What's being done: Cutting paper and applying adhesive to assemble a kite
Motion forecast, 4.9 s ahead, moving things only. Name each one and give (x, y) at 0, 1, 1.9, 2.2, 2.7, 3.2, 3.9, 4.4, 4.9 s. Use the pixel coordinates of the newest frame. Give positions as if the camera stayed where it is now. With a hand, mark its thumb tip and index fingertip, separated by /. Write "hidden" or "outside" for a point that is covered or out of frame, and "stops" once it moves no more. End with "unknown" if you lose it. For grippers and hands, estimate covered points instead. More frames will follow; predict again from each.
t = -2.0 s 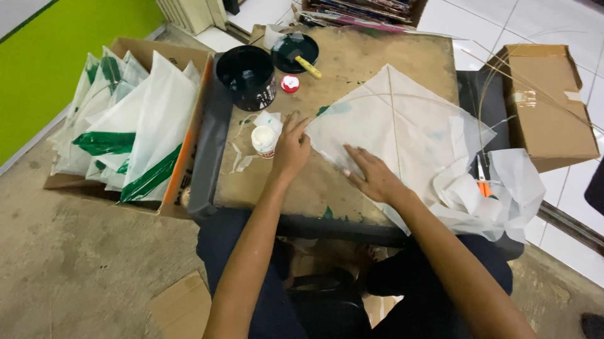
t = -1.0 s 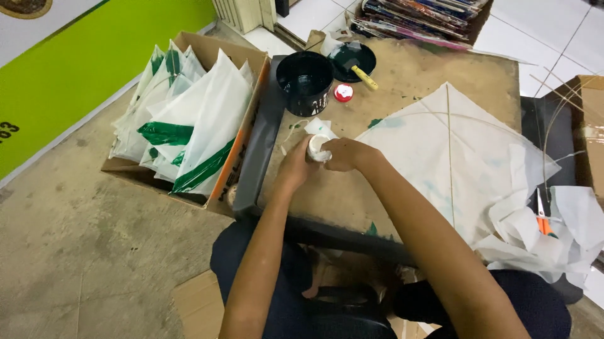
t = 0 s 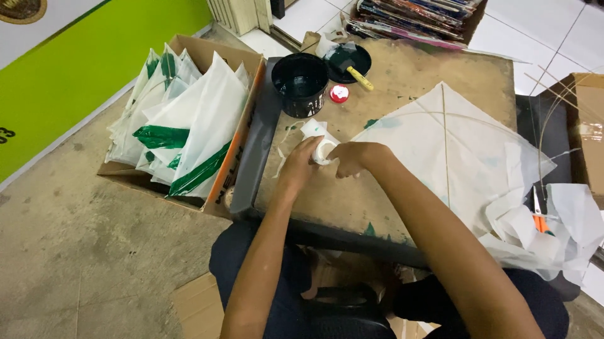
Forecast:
left hand: (318, 165)/(324, 137) (365, 170)/(375, 157) (376, 177)/(376, 163) (383, 175)/(379, 161) (381, 165)/(384, 147) (328, 151)/(335, 134) (321, 165)/(319, 136) (327, 166)/(333, 139) (326, 166)/(332, 138)
right hand: (337, 177)/(330, 159) (394, 204)/(384, 178) (399, 224)/(399, 199) (408, 228)/(406, 201) (413, 211)/(413, 180) (368, 167)/(365, 141) (337, 167)/(326, 154) (349, 178)/(337, 159) (349, 178)/(337, 158)

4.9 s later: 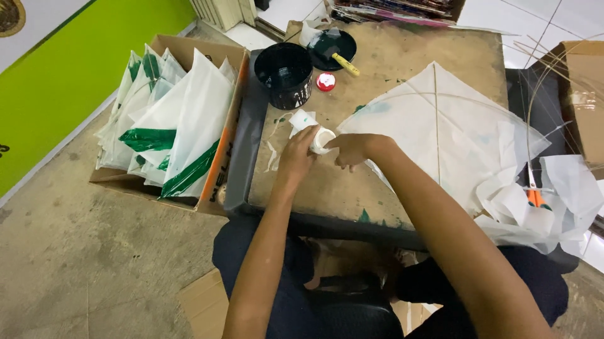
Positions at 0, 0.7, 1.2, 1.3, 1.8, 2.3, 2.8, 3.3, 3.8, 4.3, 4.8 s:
small white glue jar: (323, 140) (326, 141) (312, 137) (312, 137) (312, 137) (312, 137) (312, 137) (312, 135) (315, 139) (330, 142) (338, 145)
left hand: (315, 155)/(319, 126) (339, 140)/(336, 118) (365, 170)/(373, 154) (366, 170)/(373, 153) (365, 169)/(370, 153) (363, 164)/(373, 147) (359, 151)/(368, 134) (315, 139)/(311, 114) (313, 156)/(306, 127) (320, 157)/(325, 128) (324, 156)/(334, 131)
right hand: (338, 165)/(325, 146) (389, 179)/(377, 156) (385, 207)/(385, 177) (385, 208)/(385, 178) (395, 217)/(393, 188) (410, 220)/(403, 192) (407, 188)/(403, 159) (361, 147)/(345, 124) (330, 148)/(318, 137) (342, 162)/(331, 151) (353, 160)/(344, 149)

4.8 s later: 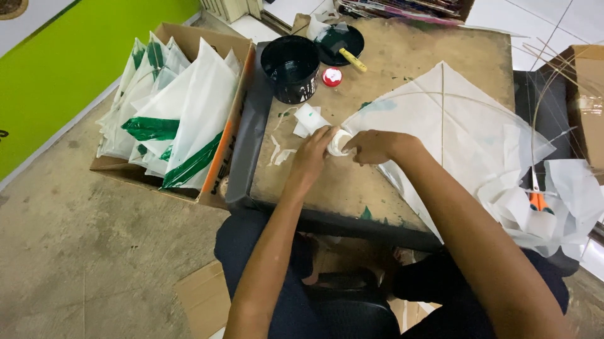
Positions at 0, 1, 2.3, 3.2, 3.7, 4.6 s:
small white glue jar: (341, 142) (330, 131) (336, 131) (336, 131) (336, 131) (346, 134)
white diamond kite with bamboo frame: (443, 138) (445, 137) (449, 125) stops
left hand: (326, 152)/(337, 128) (325, 141)/(318, 108) (386, 172)/(392, 153) (388, 152)/(390, 125) (348, 131)/(350, 111) (338, 151)/(343, 121)
right hand: (356, 158)/(347, 146) (412, 185)/(416, 157) (413, 203)/(410, 178) (432, 206)/(430, 175) (412, 170)/(405, 139) (358, 160)/(347, 145)

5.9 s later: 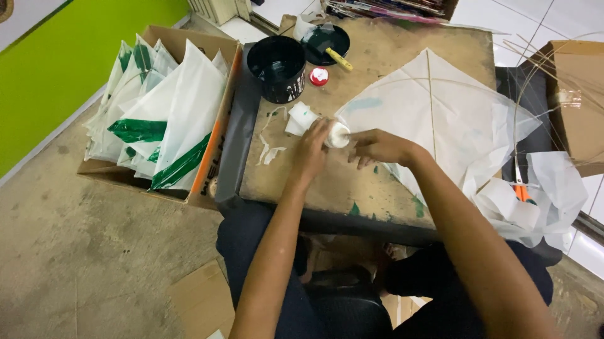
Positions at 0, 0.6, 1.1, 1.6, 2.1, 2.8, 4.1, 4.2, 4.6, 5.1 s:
small white glue jar: (337, 134) (320, 126) stops
left hand: (325, 146)/(335, 120) (364, 136)/(364, 111) (384, 164)/(394, 149) (387, 171)/(394, 154) (390, 170)/(396, 152) (380, 151)/(389, 131) (394, 172)/(404, 153) (390, 170)/(403, 151) (374, 150)/(386, 128) (316, 130)/(319, 124)
right hand: (355, 153)/(342, 139) (423, 181)/(424, 160) (412, 189)/(407, 162) (403, 199)/(402, 175) (427, 202)/(421, 176) (420, 200)/(414, 171) (433, 206)/(428, 182) (428, 201)/(424, 177) (428, 186)/(423, 165) (359, 147)/(351, 122)

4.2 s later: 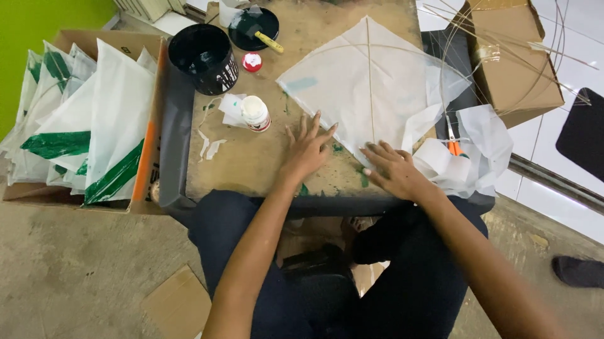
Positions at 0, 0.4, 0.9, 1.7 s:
small white glue jar: (255, 112) (255, 112) (256, 114) (267, 115)
left hand: (326, 147)/(337, 126) (305, 129)/(314, 106) (243, 117)/(243, 110) (257, 131)/(250, 102)
right hand: (363, 170)/(359, 148) (364, 157)/(359, 137) (287, 128)/(277, 104) (285, 119)/(260, 118)

